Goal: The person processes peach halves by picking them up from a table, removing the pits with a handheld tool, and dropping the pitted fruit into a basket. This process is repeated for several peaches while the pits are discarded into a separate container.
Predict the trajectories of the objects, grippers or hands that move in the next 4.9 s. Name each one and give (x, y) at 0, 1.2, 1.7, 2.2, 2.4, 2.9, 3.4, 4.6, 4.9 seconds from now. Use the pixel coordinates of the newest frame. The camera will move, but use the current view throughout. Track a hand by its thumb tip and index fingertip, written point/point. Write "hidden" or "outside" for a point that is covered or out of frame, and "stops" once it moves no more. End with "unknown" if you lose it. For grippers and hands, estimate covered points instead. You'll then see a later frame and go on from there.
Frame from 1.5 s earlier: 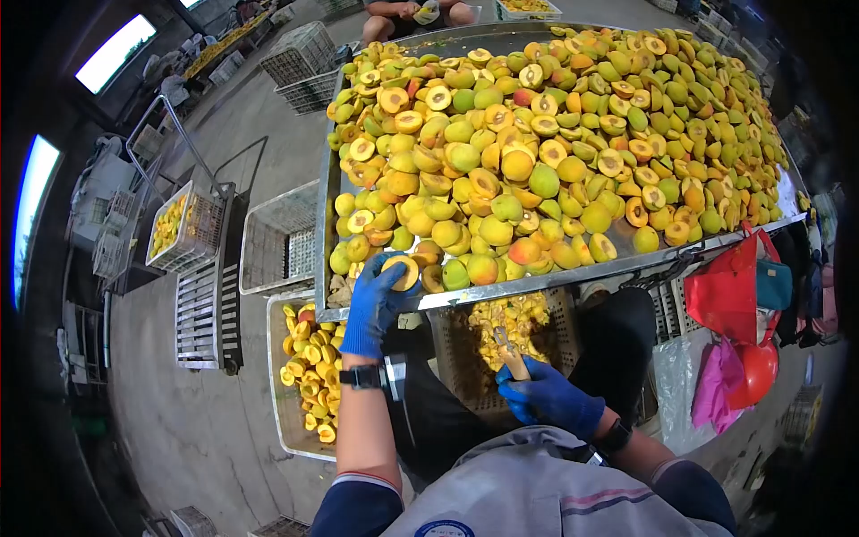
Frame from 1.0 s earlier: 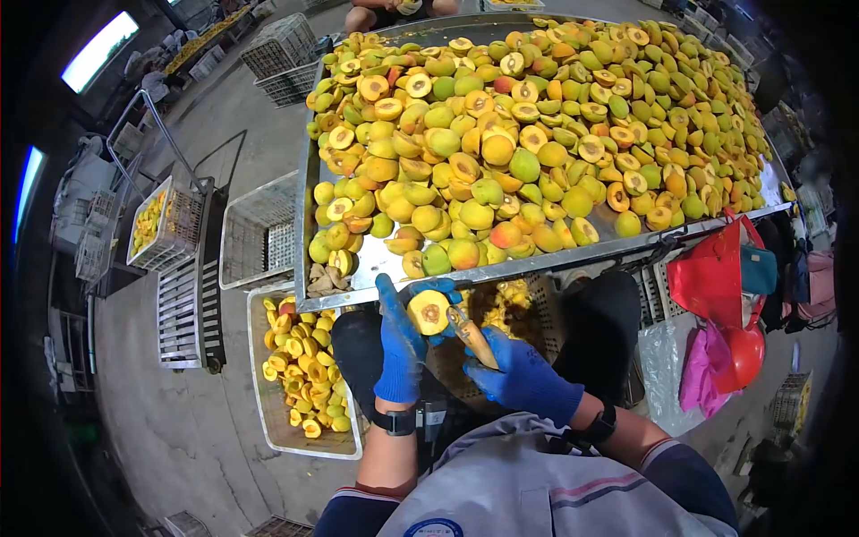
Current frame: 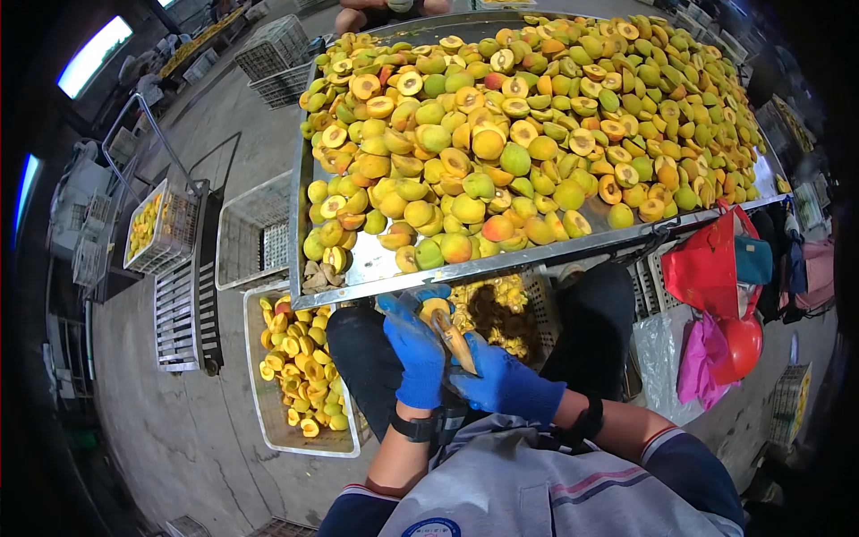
yellow peach half: (435, 314) (433, 324) (434, 326) (429, 321) (433, 321) (445, 323) (439, 323) stops
left hand: (384, 296)/(416, 282) (404, 283)/(436, 285) (401, 290)/(430, 288) (386, 308)/(423, 290) (385, 310)/(437, 294) (407, 284)/(455, 292) (400, 285)/(443, 293) (403, 286)/(451, 311) (392, 295)/(445, 307)
right hand: (459, 384)/(457, 367) (475, 360)/(477, 334) (479, 355)/(481, 331) (452, 388)/(454, 387) (449, 395)/(446, 388) (459, 390)/(457, 372) (457, 391)/(457, 376) (455, 396)/(457, 394) (451, 394)/(451, 390)

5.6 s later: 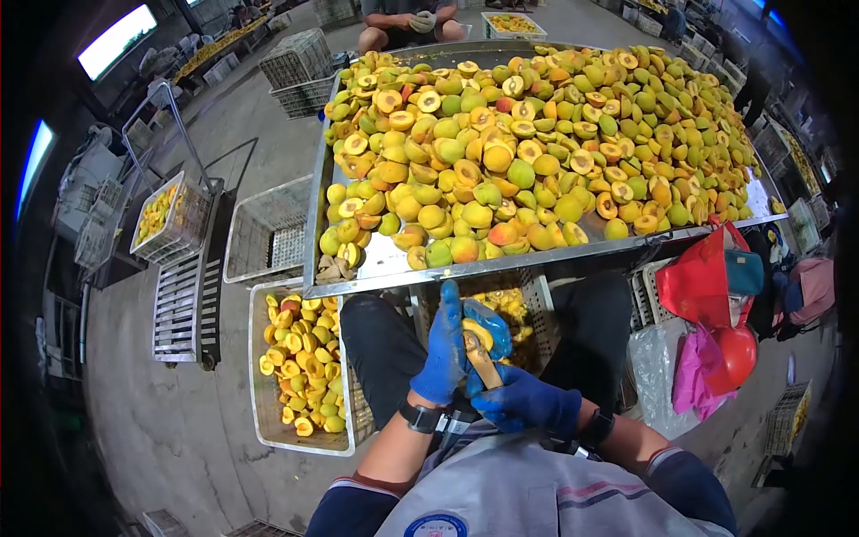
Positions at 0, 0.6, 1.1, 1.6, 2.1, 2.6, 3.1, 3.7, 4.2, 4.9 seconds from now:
wooden-handled pitting tool: (481, 362) (480, 344) (475, 331) (469, 331) (473, 330) (479, 325) (470, 329) (463, 334) (476, 329) (511, 310)
yellow peach half: (475, 334) (464, 309) (464, 307) (460, 305) (455, 316) (450, 321) (447, 320) (446, 317) (430, 311) (348, 327)
left hand: (443, 288)/(490, 320) (422, 272)/(478, 285) (421, 277)/(472, 286) (414, 277)/(472, 287) (411, 276)/(471, 295) (410, 284)/(459, 295) (413, 284)/(465, 301) (417, 295)/(452, 305) (399, 278)/(446, 291) (331, 308)/(345, 304)
right hand: (479, 400)/(477, 397) (477, 370)/(481, 346) (478, 364)/(476, 367) (473, 362)/(475, 362) (473, 362)/(482, 346) (465, 348)/(471, 339) (479, 349)/(484, 329) (482, 356)/(485, 342) (484, 350)/(491, 334) (512, 326)/(520, 314)

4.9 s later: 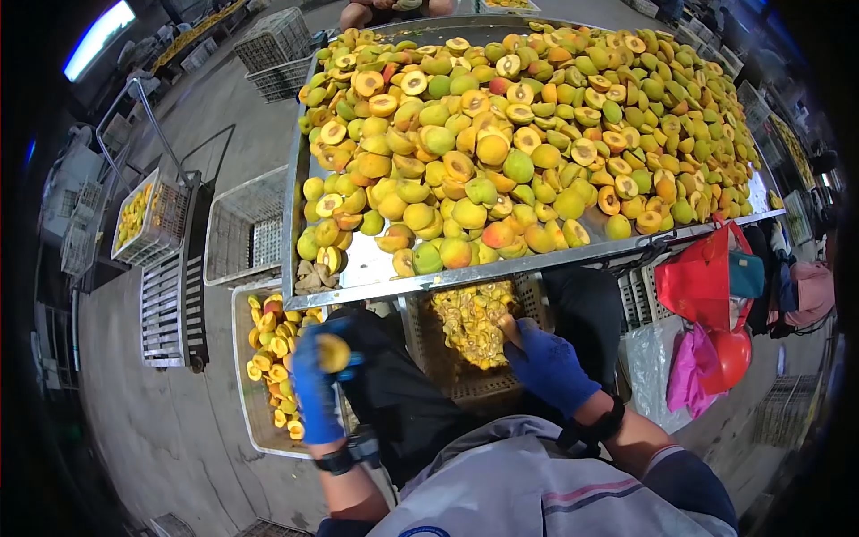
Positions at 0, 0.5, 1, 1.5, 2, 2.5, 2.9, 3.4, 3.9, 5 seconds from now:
wooden-handled pitting tool: (509, 329) (502, 331) (499, 324) (462, 331) (457, 345) (461, 338) (461, 348) (460, 359) (480, 352) (516, 338)
orange-yellow peach half: (392, 243) (388, 252) (383, 264) (438, 315) (443, 323) (444, 321) (444, 320) (449, 333) (420, 322) hidden
red-blushed peach half: (456, 254) (456, 254) (456, 254) (456, 254) (456, 254) (456, 254) (456, 254) (456, 254) (456, 254) (419, 254)
left hand: (310, 335)/(326, 326) (391, 235)/(361, 236) (346, 255)/(386, 244) (396, 275)/(443, 284) (392, 286)/(423, 287) (393, 280)/(433, 282) (395, 300)/(435, 287) (409, 276)/(464, 308) (372, 291)/(418, 291) (409, 247)/(409, 225)
right hand: (510, 347)/(519, 334) (501, 350)/(514, 338) (495, 346)/(501, 325) (466, 355)/(478, 334) (464, 377)/(476, 348) (474, 364)/(483, 340) (462, 384)/(463, 375) (464, 397)/(465, 398) (484, 382)/(478, 384) (508, 361)/(505, 361)

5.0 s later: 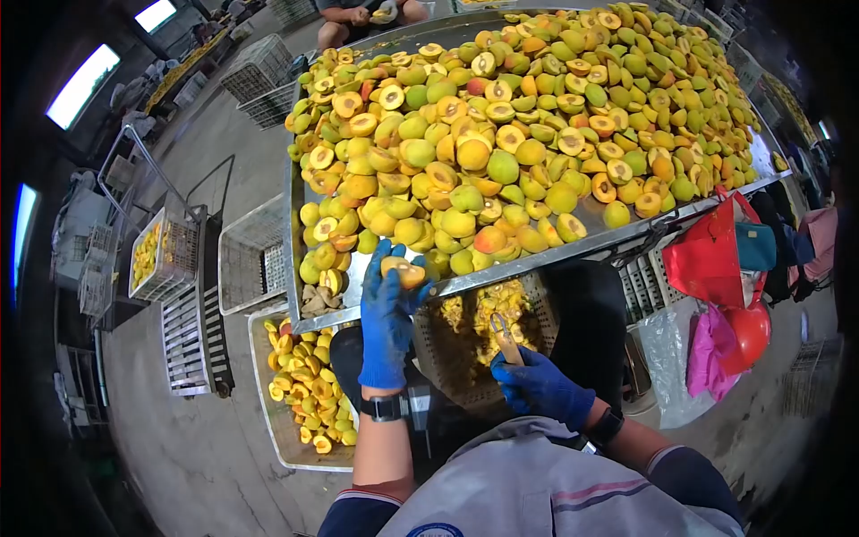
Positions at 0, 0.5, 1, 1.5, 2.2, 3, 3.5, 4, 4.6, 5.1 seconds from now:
wooden-handled pitting tool: (507, 345) (458, 342) (451, 349) (454, 362) (457, 364) (450, 369) (456, 371) (492, 333) (505, 338) (458, 342)
red-blushed peach half: (403, 273) (427, 328) (425, 331) (433, 336) (437, 334) (430, 341) (430, 328) hidden hidden hidden
green-skinned peach half: (423, 271) (423, 271) (423, 271) (423, 271) (423, 271) (423, 271) (423, 271) (423, 271) (388, 294) (431, 323)
left hand: (390, 268)/(391, 245) (386, 298)/(430, 292) (385, 308)/(425, 303) (389, 328)/(421, 308) (396, 294)/(444, 311) (375, 306)/(436, 322) (386, 297)/(430, 302) (379, 298)/(362, 276) (356, 276)/(396, 267) (401, 299)/(437, 287)
right hand: (500, 368)/(498, 368) (464, 371)/(475, 342) (457, 384)/(470, 357) (449, 396)/(455, 396) (462, 398)/(461, 382) (451, 402)/(453, 402) (461, 403)/(459, 403) (487, 353)/(487, 357) (494, 358)/(496, 359) (459, 372)/(467, 340)

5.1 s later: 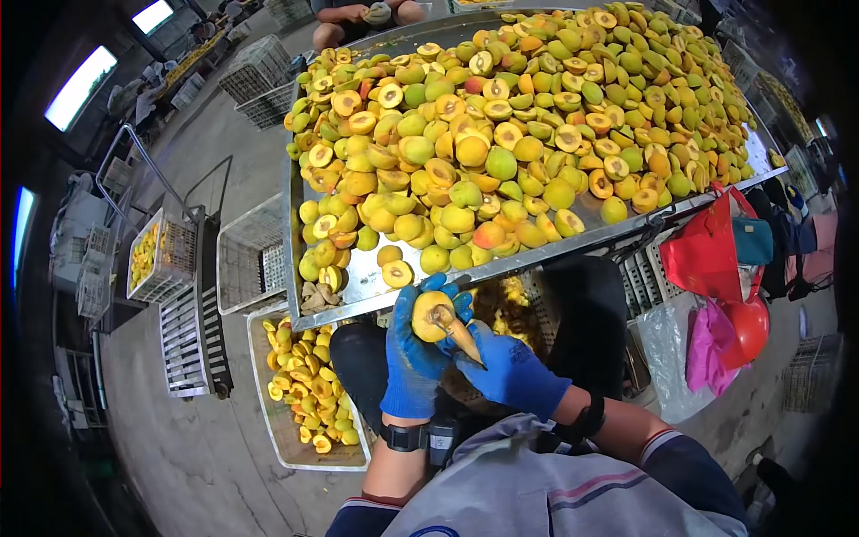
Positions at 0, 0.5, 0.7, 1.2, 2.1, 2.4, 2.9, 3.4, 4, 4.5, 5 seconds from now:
wooden-handled pitting tool: (459, 334) (454, 348) (461, 347) (453, 349) (453, 350) (461, 353) (453, 352) (455, 355) (451, 350) (445, 357) (448, 362)
green-skinned peach half: (432, 317) (431, 323) (432, 322) (432, 324) (435, 326) (443, 331) (435, 330) (440, 329) (431, 325) (422, 330) (428, 333)
left hand: (402, 291)/(438, 280) (396, 310)/(427, 289) (397, 308)/(430, 280) (390, 309)/(429, 292) (393, 301)/(411, 284) (408, 292)/(447, 295) (387, 301)/(427, 293) (417, 270)/(455, 308) (379, 299)/(421, 301) (360, 320)/(417, 303) (376, 319)/(412, 301)
right hand: (461, 364)/(469, 333) (455, 388)/(454, 376) (457, 386)/(452, 377) (453, 395)/(450, 379) (461, 388)/(466, 356) (474, 383)/(475, 355) (465, 382)/(469, 359) (465, 385)/(460, 365) (459, 375)/(457, 356) (449, 396)/(444, 360) (451, 398)/(448, 387)

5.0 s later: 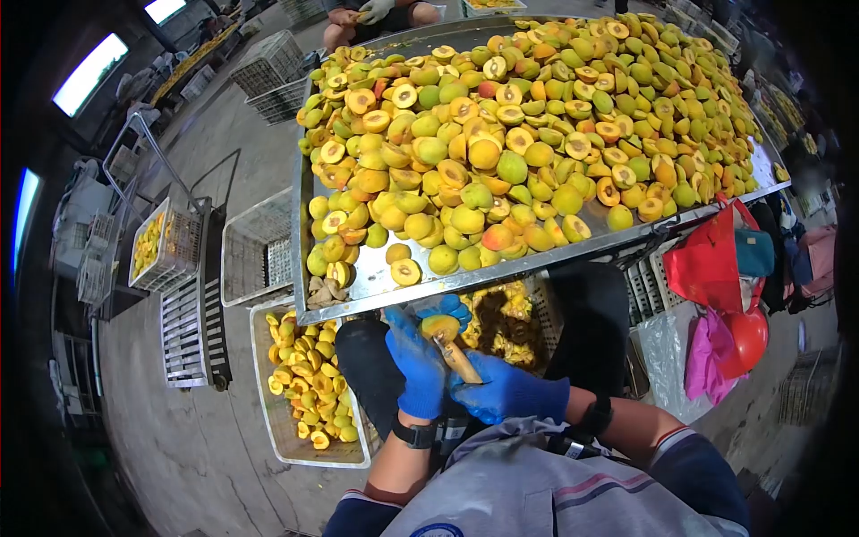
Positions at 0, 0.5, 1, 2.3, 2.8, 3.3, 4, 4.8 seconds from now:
wooden-handled pitting tool: (456, 358) (458, 358) (456, 363) (517, 331) (499, 314) (472, 344) (473, 334) (470, 355)
yellow-green peach half: (443, 259) (443, 259) (443, 259) (415, 249) (442, 316) (456, 318) (451, 322) (451, 328)
left hand: (388, 313)/(423, 297) (387, 296)/(447, 310) (419, 289)/(462, 302) (413, 257)/(411, 234) (398, 286)/(446, 284) (431, 292)/(452, 286) (418, 297)/(445, 290) (408, 295)/(447, 295)
right hand: (458, 394)/(455, 384) (458, 398)/(461, 397) (457, 403)/(455, 401) (506, 354)/(507, 356) (477, 342)/(482, 318) (468, 361)/(466, 335) (477, 362)/(490, 335) (472, 393)/(470, 384)

